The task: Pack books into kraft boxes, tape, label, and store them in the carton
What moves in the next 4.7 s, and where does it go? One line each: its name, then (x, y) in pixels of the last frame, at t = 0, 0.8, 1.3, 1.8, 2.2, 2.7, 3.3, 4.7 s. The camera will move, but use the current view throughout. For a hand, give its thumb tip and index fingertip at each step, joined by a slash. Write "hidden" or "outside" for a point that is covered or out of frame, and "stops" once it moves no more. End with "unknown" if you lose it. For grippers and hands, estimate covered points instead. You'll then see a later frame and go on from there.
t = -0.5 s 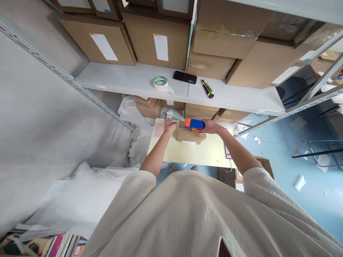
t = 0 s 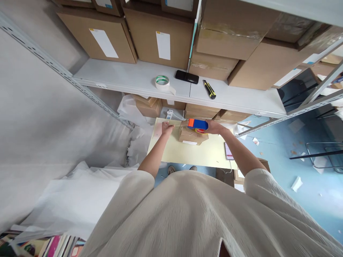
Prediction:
blue and orange tape dispenser: (199, 125) (196, 125) (197, 125) (196, 124) (198, 126) (200, 132) (200, 136) (217, 141)
small kraft box with white labels: (192, 136) (192, 136) (192, 136) (190, 136) (192, 137) (193, 141) stops
left hand: (175, 126)/(169, 123) (180, 130)/(176, 127) (180, 130)/(179, 124) (184, 135)/(186, 124) (186, 137)/(187, 124) (184, 143)/(187, 127) (183, 148)/(186, 132) (182, 148)/(186, 131)
right hand: (200, 133)/(203, 126) (198, 133)/(203, 126) (198, 133)/(203, 126) (199, 133)/(201, 126) (202, 135)/(203, 128) (203, 139)/(204, 132) (204, 143)/(204, 137) (222, 147)/(217, 141)

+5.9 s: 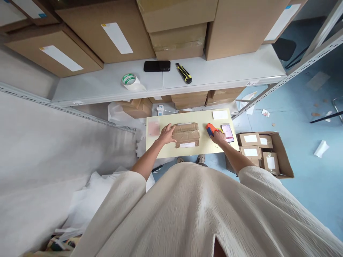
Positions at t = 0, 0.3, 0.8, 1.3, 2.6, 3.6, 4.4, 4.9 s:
small kraft box with white labels: (186, 134) (186, 134) (185, 125) (184, 127) (183, 128) (185, 133) stops
left hand: (178, 143)/(176, 126) (177, 142)/(175, 126) (176, 127)/(170, 116) (176, 138)/(172, 133) (164, 130)/(168, 131) (182, 142)/(177, 129) (177, 136)/(174, 126) (151, 132)/(150, 130)
right hand: (211, 135)/(213, 135) (206, 132)/(207, 129) (196, 121)/(199, 114) (196, 136)/(198, 129) (201, 126)/(198, 127) (193, 139)/(192, 128) (195, 141)/(191, 122) (196, 141)/(192, 121)

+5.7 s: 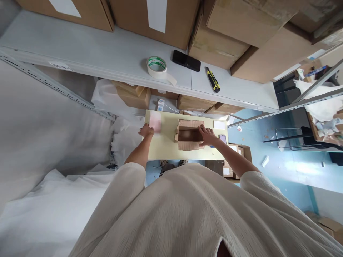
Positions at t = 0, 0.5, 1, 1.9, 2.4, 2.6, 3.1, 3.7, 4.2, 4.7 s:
pink book in translucent wrap: (155, 121) (173, 109) (198, 134) (196, 137) (196, 137) (196, 137) hidden hidden hidden hidden
left hand: (152, 130)/(151, 127) (166, 117)/(164, 114) (187, 133)/(188, 132) (183, 140)/(178, 131) (189, 147)/(186, 132) (187, 141)/(185, 131) (186, 136)/(188, 122) (187, 141)/(186, 131) (182, 140)/(182, 130) (182, 140)/(182, 130)
right hand: (198, 146)/(198, 126) (197, 146)/(196, 127) (201, 144)/(202, 130) (210, 132)/(206, 132) unknown

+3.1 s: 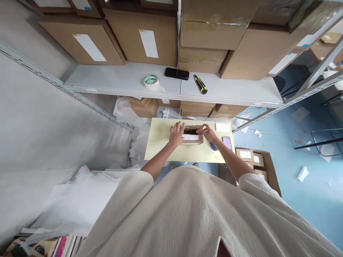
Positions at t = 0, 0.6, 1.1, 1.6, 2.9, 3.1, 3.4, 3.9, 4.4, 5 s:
blue and orange tape dispenser: (214, 145) (214, 145) (215, 141) (214, 141) (197, 130) (197, 130) (197, 130) (192, 131) (190, 131) (188, 131)
left hand: (184, 137)/(184, 124) (185, 142)/(184, 133) (180, 141)/(180, 132) (180, 141)/(180, 132) (180, 138)/(182, 131) (180, 128)/(181, 125) (187, 126)/(185, 123) (178, 129)/(172, 124) (167, 134)/(161, 130) (170, 134)/(165, 130)
right hand: (200, 130)/(202, 125) (200, 141)/(200, 133) (213, 146)/(213, 141) (212, 145)/(212, 145) (196, 137)/(200, 131) (197, 138)/(201, 131) (197, 138)/(200, 132) (197, 139)/(197, 132) (196, 138)/(195, 132) (195, 138)/(194, 132)

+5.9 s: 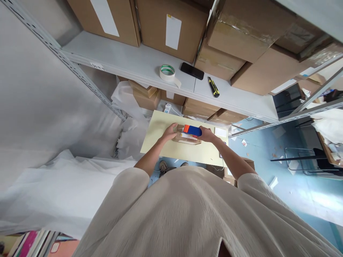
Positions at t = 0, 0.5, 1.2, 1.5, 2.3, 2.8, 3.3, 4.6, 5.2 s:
blue and orange tape dispenser: (193, 131) (195, 132) (220, 139) (220, 140) (209, 143) (213, 143) stops
left hand: (178, 134)/(179, 124) (180, 139)/(182, 126) (179, 139)/(180, 126) (179, 139)/(180, 126) (177, 138)/(180, 126) (178, 138)/(180, 125) (179, 139)/(181, 126) (176, 138)/(174, 126) (187, 141)/(189, 134)
right hand: (197, 138)/(198, 132) (200, 139)/(199, 132) (223, 145)/(222, 140) (224, 146)/(222, 141) (208, 148)/(208, 143) (213, 144)/(214, 145) (212, 148)/(213, 147) (199, 139)/(202, 131) (210, 149)/(211, 147)

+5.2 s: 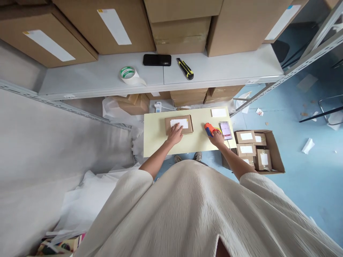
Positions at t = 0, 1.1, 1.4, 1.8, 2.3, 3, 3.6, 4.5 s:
blue and orange tape dispenser: (211, 130) (208, 124) (208, 124) (205, 126) (208, 127) (203, 132) (201, 132) hidden
small kraft box with white labels: (179, 125) (177, 121) (175, 120) stops
left hand: (182, 135)/(183, 127) (181, 129)/(182, 121) (185, 122)/(186, 119) (196, 121)/(192, 117) (194, 118)/(193, 111) (191, 119)/(192, 115) (191, 124)/(191, 119) (180, 132)/(184, 122)
right hand: (210, 136)/(211, 132) (207, 129)/(210, 128) (207, 133)/(209, 128) (205, 135)/(207, 129) (202, 135)/(207, 132) (199, 141)/(201, 138) (197, 140)/(198, 138) unknown

